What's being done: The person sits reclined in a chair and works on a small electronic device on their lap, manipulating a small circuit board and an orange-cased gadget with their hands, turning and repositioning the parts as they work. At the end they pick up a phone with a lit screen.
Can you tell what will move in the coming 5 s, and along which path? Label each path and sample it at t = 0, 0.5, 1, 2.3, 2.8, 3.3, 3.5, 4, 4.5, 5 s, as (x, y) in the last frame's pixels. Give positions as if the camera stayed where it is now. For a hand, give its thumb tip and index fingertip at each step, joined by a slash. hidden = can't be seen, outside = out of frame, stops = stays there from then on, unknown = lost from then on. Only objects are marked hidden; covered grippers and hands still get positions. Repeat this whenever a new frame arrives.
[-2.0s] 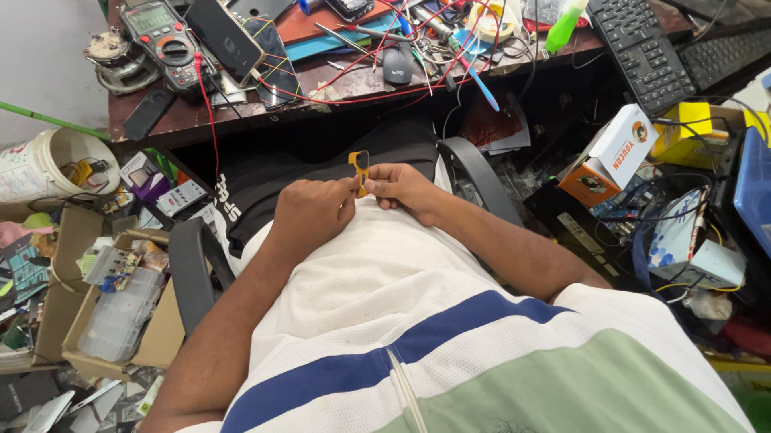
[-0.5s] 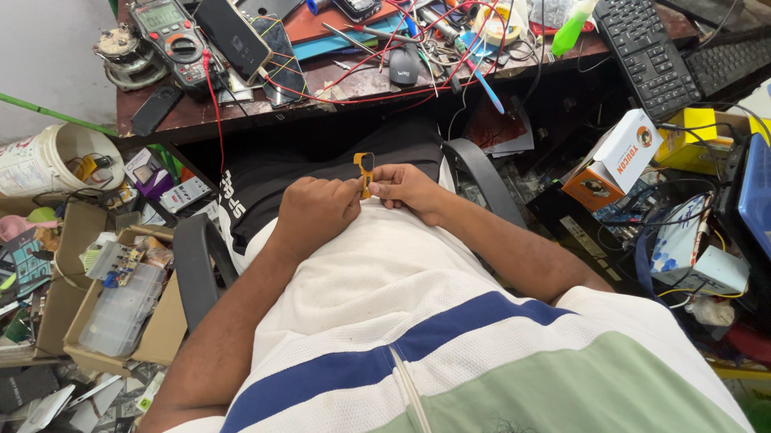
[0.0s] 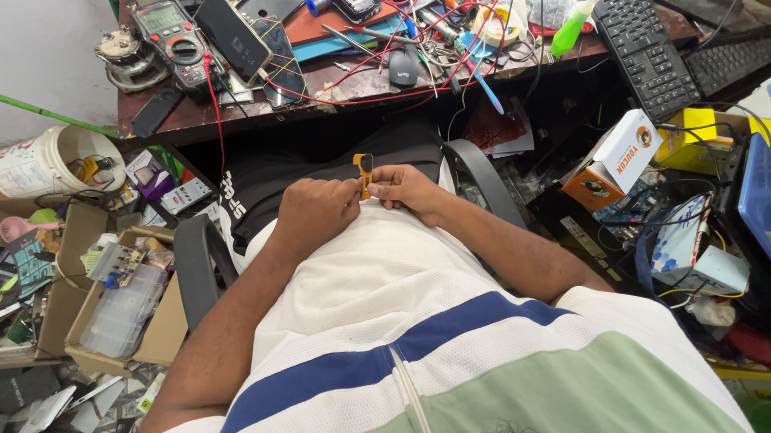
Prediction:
left hand: (358, 192)/(357, 189) (357, 194)/(357, 189) (357, 194)/(355, 189) (369, 203)/(353, 194) stops

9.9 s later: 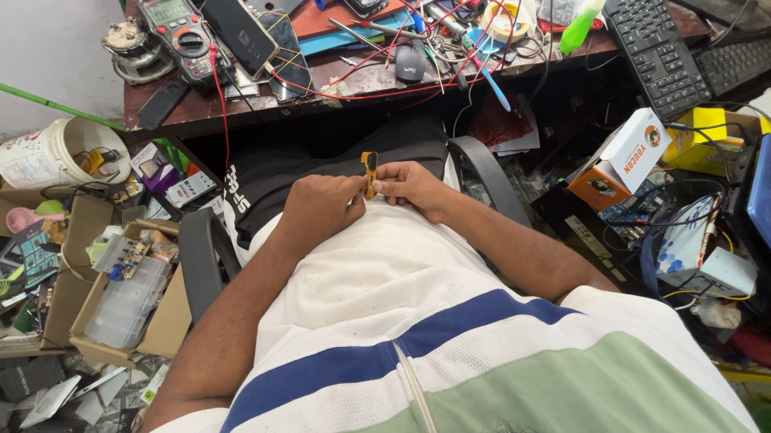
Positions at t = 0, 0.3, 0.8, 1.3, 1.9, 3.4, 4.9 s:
right hand: (373, 186)/(368, 185) (373, 186)/(366, 185) (373, 186)/(367, 185) (373, 186)/(367, 185) (372, 185)/(366, 183) (374, 189)/(368, 187) (394, 165)/(386, 162)

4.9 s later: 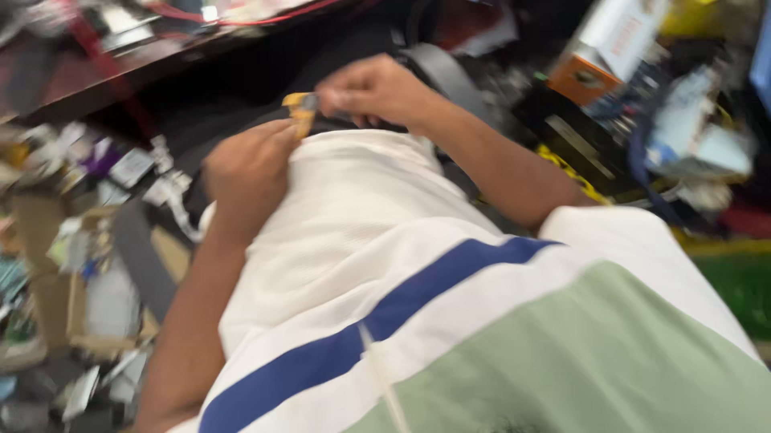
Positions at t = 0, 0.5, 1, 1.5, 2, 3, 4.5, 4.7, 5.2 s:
small orange flex circuit board: (300, 112) (301, 115) (303, 108) (297, 101) (307, 111) (298, 107) (305, 97) (312, 95) (315, 98)
left hand: (297, 140)/(297, 132) (299, 136)/(292, 131) (301, 124)/(294, 120) (303, 121)/(294, 115) (299, 117)/(293, 107) (295, 113)/(288, 106) (303, 111)/(283, 110) (307, 110)/(289, 112) (313, 113)/(295, 113)

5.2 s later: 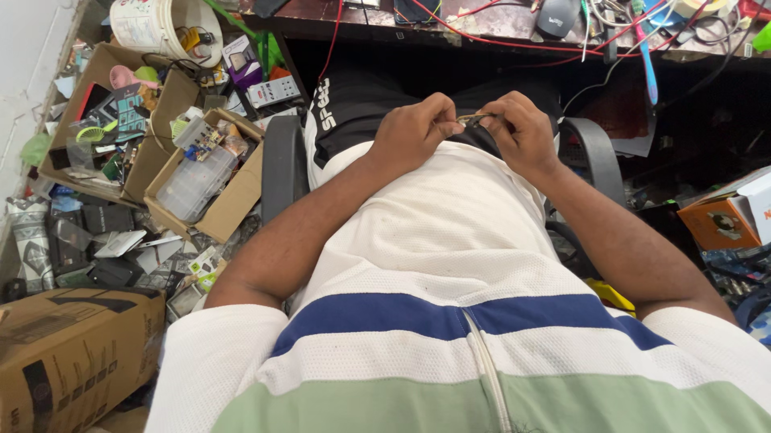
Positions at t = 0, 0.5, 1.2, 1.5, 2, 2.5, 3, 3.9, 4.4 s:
small orange flex circuit board: (470, 118) (469, 126) (468, 126) (473, 122) (466, 141) (473, 131) (466, 127) (466, 130) (474, 78)
left hand: (463, 128)/(447, 121) (462, 135)/(449, 130) (456, 135)/(445, 132) (461, 135)/(451, 127) (458, 158)/(449, 149) (467, 154)/(458, 142) (463, 154)/(455, 137) (451, 143)/(450, 140) (450, 130)/(451, 118)
right hand: (484, 119)/(486, 113) (482, 126)/(485, 120) (480, 130)/(481, 125) (487, 125)/(487, 118) (477, 140)/(475, 133) (487, 127)/(483, 117) (469, 153)/(467, 116) (464, 152)/(468, 123) (467, 102)/(473, 75)

